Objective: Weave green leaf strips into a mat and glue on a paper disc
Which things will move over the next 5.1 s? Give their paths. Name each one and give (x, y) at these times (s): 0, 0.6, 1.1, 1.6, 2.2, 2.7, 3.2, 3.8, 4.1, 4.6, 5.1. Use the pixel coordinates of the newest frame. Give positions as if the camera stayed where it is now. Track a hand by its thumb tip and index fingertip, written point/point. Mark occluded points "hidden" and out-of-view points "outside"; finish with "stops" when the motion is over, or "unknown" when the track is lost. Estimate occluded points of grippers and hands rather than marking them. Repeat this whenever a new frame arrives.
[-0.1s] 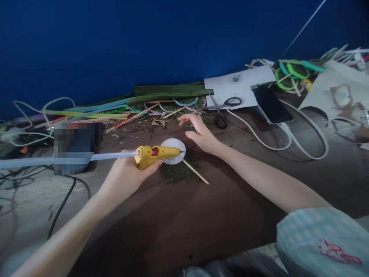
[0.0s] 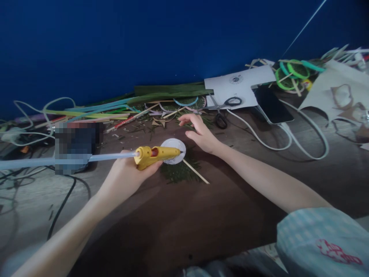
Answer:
yellow hot glue gun: (155, 155) (153, 159) (149, 165) (145, 168) (140, 162) (157, 146) (152, 142) (147, 140) (143, 139) (136, 143) (131, 147)
left hand: (158, 162)/(155, 160) (156, 165)/(157, 163) (153, 171)/(150, 167) (147, 173)/(144, 173) (144, 167)/(144, 167) (160, 156)/(152, 162) (155, 150)/(148, 156) (151, 147)/(145, 148) (147, 147)/(142, 151) (140, 151)/(132, 157) (136, 156)/(128, 162)

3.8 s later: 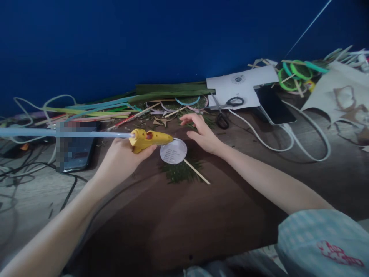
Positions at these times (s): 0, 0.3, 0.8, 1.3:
yellow hot glue gun: (149, 138) (144, 138) (137, 142) (133, 145)
left hand: (152, 147)/(147, 147) (148, 146)/(143, 150) (141, 149)/(133, 156) (137, 155)/(129, 161)

